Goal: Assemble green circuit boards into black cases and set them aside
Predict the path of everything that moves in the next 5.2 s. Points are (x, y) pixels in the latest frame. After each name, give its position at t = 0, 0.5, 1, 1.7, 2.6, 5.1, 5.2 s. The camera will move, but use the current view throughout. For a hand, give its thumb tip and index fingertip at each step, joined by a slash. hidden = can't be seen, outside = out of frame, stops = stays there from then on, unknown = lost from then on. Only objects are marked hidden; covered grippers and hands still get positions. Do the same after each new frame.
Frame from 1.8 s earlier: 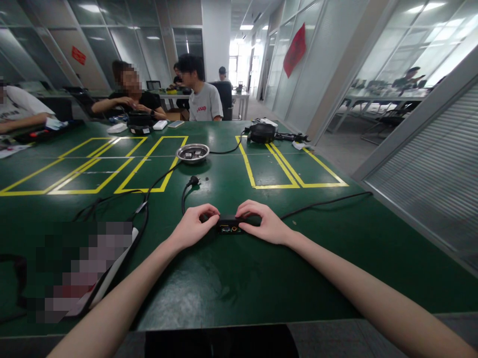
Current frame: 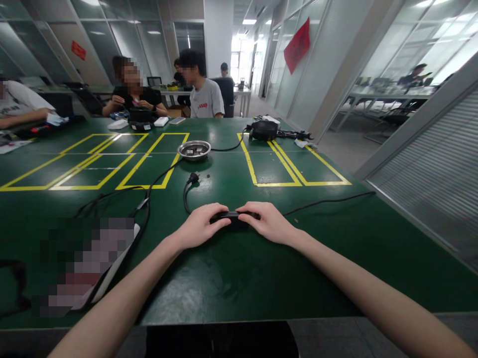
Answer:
black case top half: (232, 216) (240, 216) (234, 226) (236, 220) (234, 216) hidden hidden
left hand: (230, 221)/(231, 216) (234, 225)/(241, 211) (233, 239)/(234, 224) (232, 228)/(233, 218) (232, 226)/(230, 217) (229, 225)/(235, 220) (228, 224)/(235, 219)
right hand: (236, 216)/(233, 217) (241, 209)/(242, 211) (240, 236)/(238, 227) (238, 229)/(235, 221) (236, 224)/(232, 216) unknown

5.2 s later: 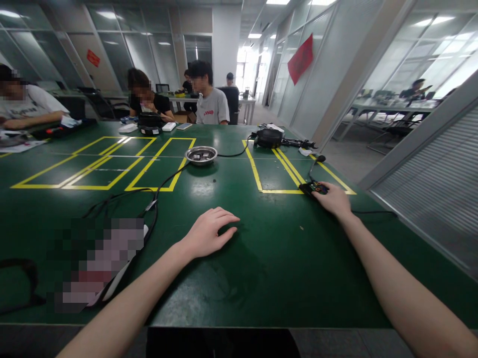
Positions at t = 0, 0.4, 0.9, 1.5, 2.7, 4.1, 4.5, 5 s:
green circuit board with power cord: (317, 188) (240, 237) (245, 219) (237, 226) (236, 236) (237, 229) stops
left hand: (234, 228)/(240, 224) (240, 247)/(239, 229) (233, 249)/(238, 215) (231, 235)/(238, 223) (220, 237)/(224, 239) (218, 228)/(219, 234) (224, 218)/(226, 211) (224, 218)/(227, 212)
right hand: (311, 191)/(313, 184) (240, 248)/(231, 238) (248, 228)/(250, 216) (240, 228)/(235, 225) (250, 239)/(253, 240) (254, 231)/(252, 236) (247, 218)/(243, 210) (247, 216)/(241, 211)

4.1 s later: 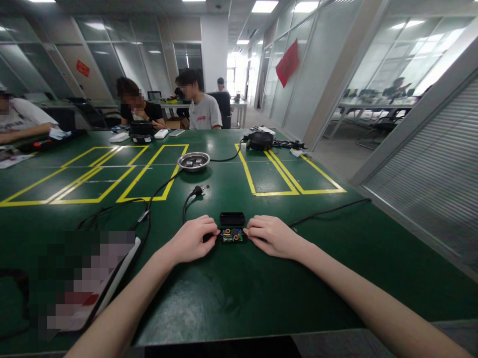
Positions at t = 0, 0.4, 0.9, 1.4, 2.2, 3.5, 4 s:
black case top half: (232, 219) (231, 219) (231, 222) (231, 224) (233, 234) (228, 225) (233, 229)
left hand: (213, 236)/(214, 242) (218, 225)/(221, 217) (218, 226)/(222, 218) (218, 226)/(222, 224) (221, 244)/(226, 234) (228, 222)/(231, 222) (233, 236)/(232, 228)
right hand: (249, 237)/(247, 242) (242, 223)/(238, 215) (242, 222)/(235, 217) (242, 224)/(236, 220) (246, 241)/(236, 235) (241, 232)/(228, 229) (237, 232)/(232, 226)

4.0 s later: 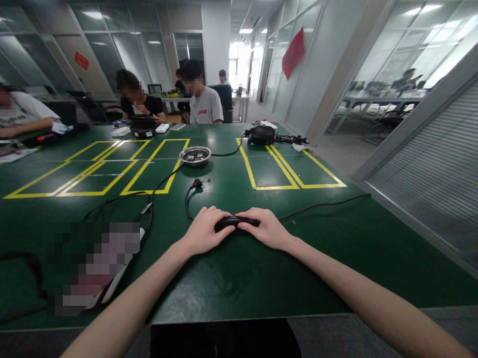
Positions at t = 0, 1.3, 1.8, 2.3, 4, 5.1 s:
green circuit board with power cord: hidden hidden hidden hidden (310, 182) (245, 223)
black case top half: (233, 221) (265, 190) (308, 177) (308, 180) hidden hidden
black case bottom half: (233, 227) (263, 195) (306, 181) (306, 184) hidden (237, 242)
left hand: (233, 228)/(232, 220) (231, 224)/(236, 207) (230, 225)/(236, 215) (229, 225)/(234, 216) (228, 226)/(234, 221) (227, 247)/(240, 220)
right hand: (237, 224)/(232, 219) (262, 196)/(257, 180) (303, 180)/(308, 171) (304, 182)/(310, 174) (305, 185)/(308, 179) (246, 230)/(255, 222)

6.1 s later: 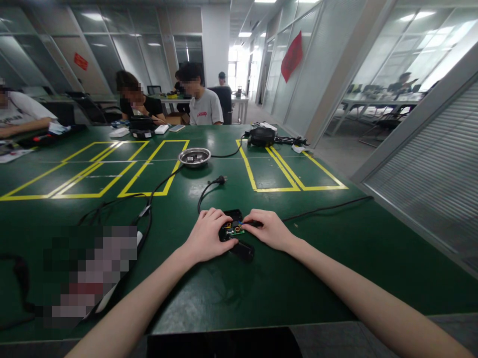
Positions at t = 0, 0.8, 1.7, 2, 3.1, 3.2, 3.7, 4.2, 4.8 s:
left hand: (234, 241)/(233, 225) (217, 226)/(221, 225) (220, 236)/(223, 236) (217, 236)/(220, 236) (219, 218)/(220, 217) (219, 218)/(220, 214) (220, 219)/(220, 217) (218, 221)/(218, 223) (217, 226)/(218, 227)
right hand: (240, 226)/(242, 228) (240, 222)/(241, 224) (250, 232)/(249, 235) (250, 235)/(247, 234) (243, 219)/(238, 209) (242, 220)/(238, 213) (242, 218)/(242, 214) (243, 221)/(241, 215) (243, 223)/(241, 221)

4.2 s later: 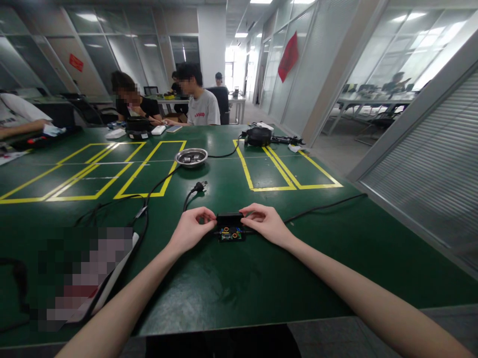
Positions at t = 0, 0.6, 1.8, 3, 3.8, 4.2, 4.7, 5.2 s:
black case top half: (229, 220) (228, 222) (232, 232) (229, 224) (235, 225) (234, 228) (237, 234) (299, 166)
black case bottom half: (232, 240) (232, 240) (232, 240) (229, 230) (235, 233) (234, 235) (237, 241) (296, 170)
left hand: (215, 221)/(215, 223) (214, 226)/(215, 227) (229, 243)/(229, 231) (230, 230)/(228, 225) (230, 235)/(234, 221) (232, 236)/(233, 223) (236, 242)/(239, 225) (230, 235)/(237, 223)
right hand: (240, 220)/(238, 214) (240, 223)/(237, 220) (238, 243)/(235, 233) (236, 226)/(231, 223) (237, 231)/(235, 221) (239, 237)/(232, 224) (239, 244)/(242, 232) (300, 168)/(309, 174)

